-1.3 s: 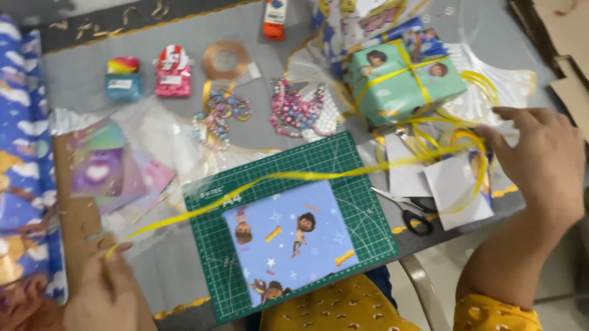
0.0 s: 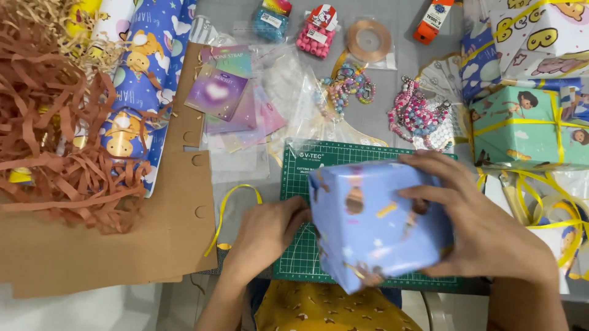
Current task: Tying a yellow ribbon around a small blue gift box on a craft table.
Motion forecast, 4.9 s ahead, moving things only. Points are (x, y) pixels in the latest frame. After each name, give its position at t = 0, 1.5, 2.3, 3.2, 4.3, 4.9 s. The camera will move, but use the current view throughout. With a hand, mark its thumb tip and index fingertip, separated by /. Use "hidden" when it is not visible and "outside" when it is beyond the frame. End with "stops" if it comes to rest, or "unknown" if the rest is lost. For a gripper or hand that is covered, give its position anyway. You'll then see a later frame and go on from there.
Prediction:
small blue cartoon-wrapped gift box: (379, 221) (364, 214) (374, 217) (348, 194) (362, 215) (364, 214)
length of yellow ribbon: (241, 188) (439, 207) (396, 259) (422, 205) (465, 252) (451, 264)
left hand: (307, 212)/(300, 220) (284, 208)/(289, 180) (375, 224)/(373, 229) (360, 249)/(349, 195) (368, 220)/(364, 219) (363, 225)/(368, 210)
right hand: (407, 273)/(402, 193) (450, 224)/(440, 230) (394, 270)/(390, 264) (432, 228)/(435, 233) (524, 270)/(497, 276) (558, 291)/(507, 285)

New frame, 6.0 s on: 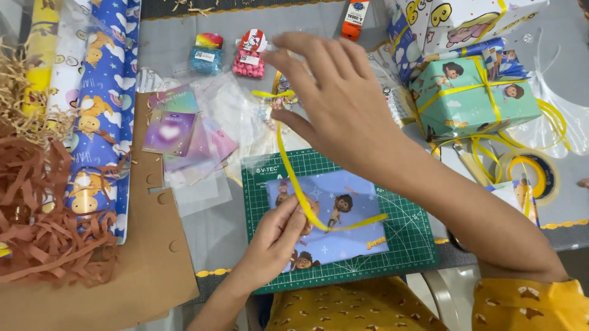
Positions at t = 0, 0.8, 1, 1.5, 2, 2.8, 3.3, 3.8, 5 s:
small blue cartoon-wrapped gift box: (329, 219) (328, 216) (330, 214) (327, 215) (326, 216) (332, 216) (331, 215) (331, 214) (339, 208)
length of yellow ribbon: (299, 193) (349, 158) (343, 157) (314, 179) (296, 177) (334, 216) (327, 211) (338, 213) (338, 215)
left hand: (305, 209)/(316, 222) (323, 226)/(336, 215) (330, 219)/(333, 212) (339, 217)/(337, 217) (335, 212)/(332, 211) (341, 230)/(314, 211) (304, 205)/(299, 207) (324, 218)/(310, 220) (325, 223)/(331, 227)
right hand: (267, 112)/(269, 59) (401, 191)/(417, 191) (398, 187)/(404, 187) (343, 206)/(346, 202) (342, 217)/(344, 211) (365, 207)/(363, 210) (367, 208)/(368, 210) (367, 207)/(368, 207) (334, 187)/(334, 185)

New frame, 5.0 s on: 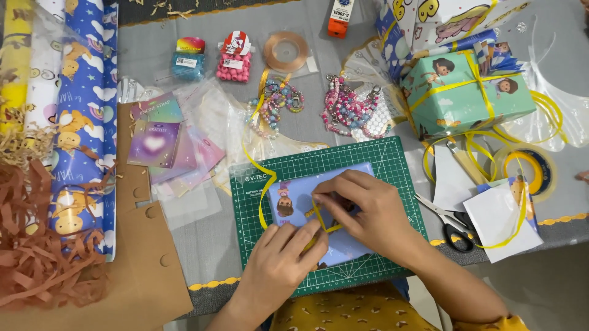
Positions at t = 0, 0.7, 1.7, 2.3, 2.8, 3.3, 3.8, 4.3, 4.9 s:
small blue cartoon-wrapped gift box: (324, 219) (326, 218) (326, 217) (326, 218) (328, 215) (329, 215) (329, 217) (331, 221) (329, 200)
length of yellow ribbon: (323, 226) (326, 227) (326, 222) (325, 223) (325, 224) (324, 216) (323, 220) (323, 218) (326, 192)
left hand: (311, 234)/(317, 238) (315, 233)/(321, 229) (319, 234)/(317, 238) (324, 231)/(323, 233) (342, 244)/(334, 242) (344, 247)/(331, 236) (348, 248)/(334, 245) (320, 293)/(333, 271) (314, 245)/(305, 239)
right hand: (318, 197)/(317, 195) (337, 216)/(331, 210) (327, 216)/(337, 203) (318, 210)/(322, 196) (316, 208)/(333, 200) (325, 197)/(331, 178) (316, 203)/(311, 170) (318, 197)/(314, 171) (334, 174)/(353, 177)

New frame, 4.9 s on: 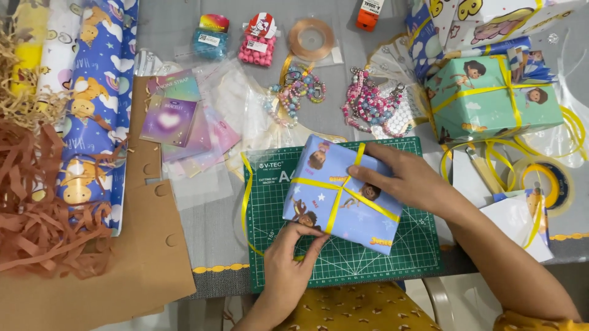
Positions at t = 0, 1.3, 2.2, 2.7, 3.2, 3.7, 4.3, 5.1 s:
small blue cartoon-wrapped gift box: (344, 196) (358, 244) (341, 206) (344, 210) (342, 212) (337, 218) (339, 211) (334, 212)
length of yellow ribbon: (341, 188) (357, 249) (332, 204) (336, 211) (336, 209) (338, 224) (342, 219) (341, 218)
left hand: (324, 240)/(316, 234) (327, 183)/(330, 188) (323, 192)/(326, 187) (318, 206)/(328, 201) (334, 210)/(327, 211) (332, 227)/(329, 222) (339, 218)/(338, 214) (346, 227)/(334, 231)
right hand: (353, 170)/(370, 175) (364, 232)/(350, 203) (334, 188)/(338, 169) (342, 194)/(337, 189) (337, 203)/(334, 196) (347, 272)/(349, 218) (351, 222)/(347, 214) (342, 205)/(344, 201)

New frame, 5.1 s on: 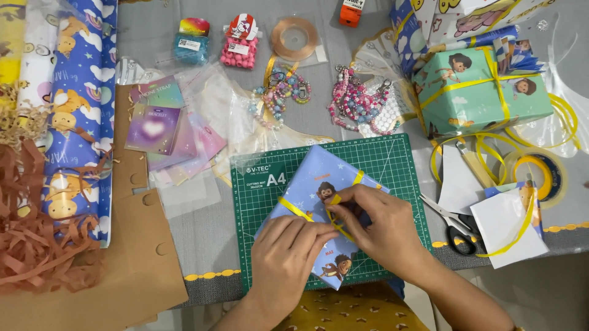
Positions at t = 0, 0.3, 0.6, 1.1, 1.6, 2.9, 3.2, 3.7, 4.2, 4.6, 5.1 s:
small blue cartoon-wrapped gift box: (324, 216) (323, 213) (312, 238) (318, 236) (321, 237) (317, 244) (327, 247) (336, 225) (336, 221) (335, 221) (352, 213)
length of yellow ribbon: (331, 222) (331, 213) (325, 234) (327, 232) (324, 221) (326, 229) (333, 238) (341, 222) (331, 228) (332, 221) (343, 207)
left hand: (336, 231)/(325, 235) (329, 219)/(325, 221) (317, 220)/(314, 224) (297, 213)/(307, 211) (327, 246)/(331, 240) (313, 227)/(317, 222) (317, 232)/(315, 229) (331, 223)/(327, 221) (324, 216)/(326, 210) (319, 211)/(320, 215) (337, 210)/(329, 216)
right hand: (333, 208)/(334, 204) (339, 198)/(345, 195) (351, 217)/(349, 216) (332, 219)/(334, 214) (323, 215)/(323, 211) (331, 218)/(328, 216) (334, 218)/(328, 215) (335, 217)/(329, 213) (330, 224)/(320, 223) (324, 243)/(328, 209) (362, 265)/(358, 245)

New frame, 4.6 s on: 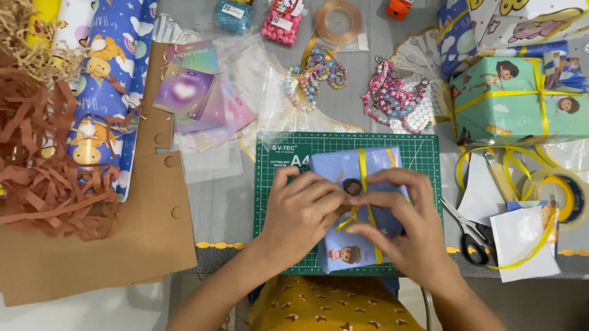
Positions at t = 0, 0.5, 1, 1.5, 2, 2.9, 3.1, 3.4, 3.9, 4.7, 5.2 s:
small blue cartoon-wrapped gift box: (361, 210) (378, 204) (368, 211) (370, 212) (371, 214) (370, 213) (372, 213) (374, 213) (374, 213) (381, 209) (373, 210)
length of yellow ribbon: (357, 210) (372, 197) (368, 207) (368, 217) (371, 211) (360, 225) (364, 225) (366, 202) (360, 214) (380, 205) (378, 204)
left hand: (343, 198)/(346, 202) (364, 199)/(355, 204) (356, 217)/(354, 215) (361, 216)/(366, 209) (368, 213)/(359, 213) (359, 222)/(353, 222) (372, 235)/(350, 225) (350, 211)/(351, 220) (354, 222)/(346, 211) (363, 194)/(368, 198) (351, 209)/(349, 209)
right hand: (348, 229)/(357, 196) (381, 257)/(378, 237) (356, 277)/(361, 246) (377, 207)/(374, 201) (378, 212)/(371, 205) (391, 215)/(368, 218) (381, 227)/(369, 219) (378, 218)/(368, 209) (369, 221)/(371, 212) (376, 231)/(377, 228) (389, 201)/(396, 209)

